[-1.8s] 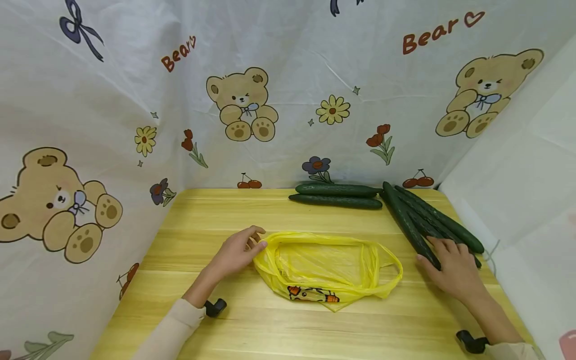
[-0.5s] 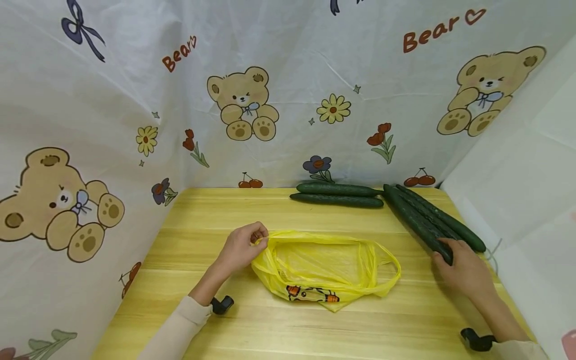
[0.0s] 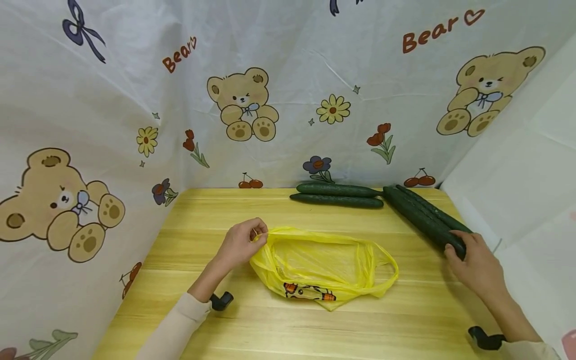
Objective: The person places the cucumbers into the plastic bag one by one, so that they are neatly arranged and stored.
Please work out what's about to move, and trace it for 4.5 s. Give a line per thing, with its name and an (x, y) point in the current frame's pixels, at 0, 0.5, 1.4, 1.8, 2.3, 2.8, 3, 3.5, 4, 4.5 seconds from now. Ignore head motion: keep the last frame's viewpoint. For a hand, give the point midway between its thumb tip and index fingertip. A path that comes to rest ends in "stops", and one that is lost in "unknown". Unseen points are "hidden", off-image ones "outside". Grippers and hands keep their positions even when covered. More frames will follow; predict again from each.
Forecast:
dark green cucumber: (422, 219) (426, 216) (428, 217) (427, 220) (410, 227) (395, 233) (388, 234) (364, 234) (334, 244) (318, 247)
right hand: (454, 241) (460, 233) (466, 234) (465, 235) (447, 240) (433, 246) (427, 246) (403, 246) (368, 248) (348, 250)

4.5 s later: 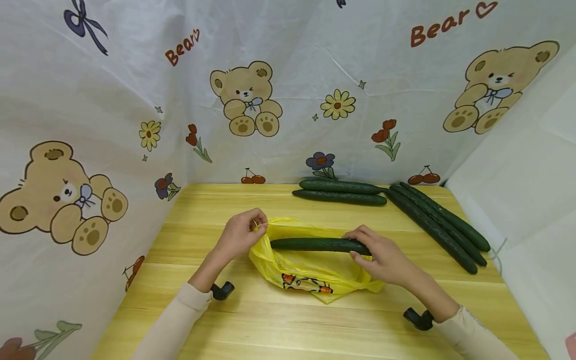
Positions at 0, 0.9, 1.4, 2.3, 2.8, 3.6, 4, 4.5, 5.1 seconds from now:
dark green cucumber: (320, 244) (314, 243) (305, 245) stops
right hand: (351, 247) (343, 245) (331, 244) (347, 241) (357, 238) (398, 240) (435, 246) (459, 252) (461, 251)

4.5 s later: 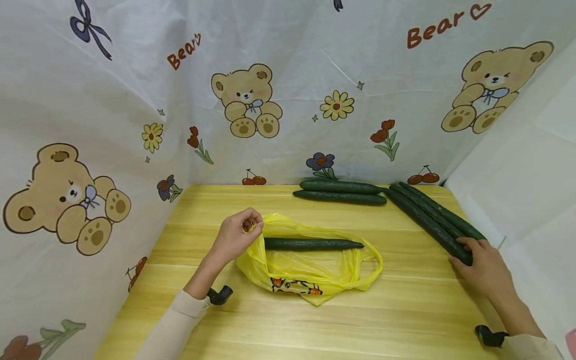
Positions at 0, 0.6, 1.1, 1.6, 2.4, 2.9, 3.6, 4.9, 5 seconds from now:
dark green cucumber: (431, 226) (430, 223) (432, 218) (433, 216) (438, 215) (440, 214) (430, 215) (393, 230) (389, 231)
right hand: (459, 251) (461, 249) (465, 237) (466, 232) (477, 232) (478, 232) (467, 234) (431, 242) (428, 244)

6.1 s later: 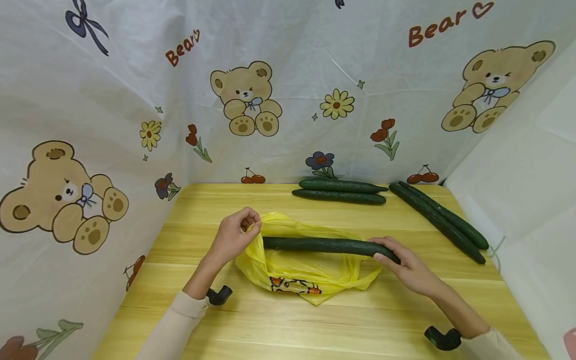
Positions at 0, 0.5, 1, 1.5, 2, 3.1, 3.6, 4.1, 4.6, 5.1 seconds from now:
dark green cucumber: (336, 246) (315, 244) (304, 244) (294, 247) (298, 252) (303, 256) stops
right hand: (376, 249) (353, 244) (336, 243) (322, 245) (330, 253) (366, 245) (408, 248) (458, 246) (473, 246) (461, 243)

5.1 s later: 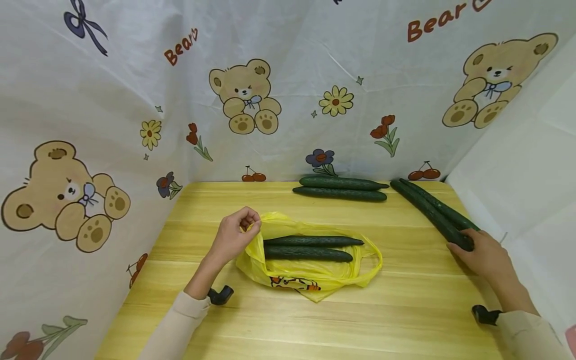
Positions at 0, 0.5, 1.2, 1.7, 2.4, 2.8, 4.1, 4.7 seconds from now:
dark green cucumber: (435, 215) (434, 212) (435, 206) (437, 203) (444, 206) (448, 206) (445, 212) (426, 219)
right hand: (463, 239) (467, 234) (469, 225) (471, 220) (477, 221) (485, 224) (483, 233) (466, 239)

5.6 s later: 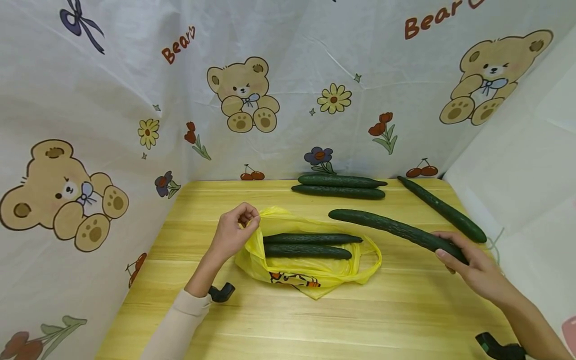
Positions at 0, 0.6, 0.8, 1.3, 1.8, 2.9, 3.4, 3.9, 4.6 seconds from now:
dark green cucumber: (401, 229) (369, 242) (352, 249) (313, 252) (295, 249) (299, 261) stops
left hand: (262, 219) (263, 219) (264, 219) (265, 218) (267, 218) (266, 217) (266, 217) (265, 220) (281, 220)
right hand: (440, 244) (407, 253) (388, 255) (348, 251) (320, 248) (330, 259) (346, 249) (404, 229) (471, 221)

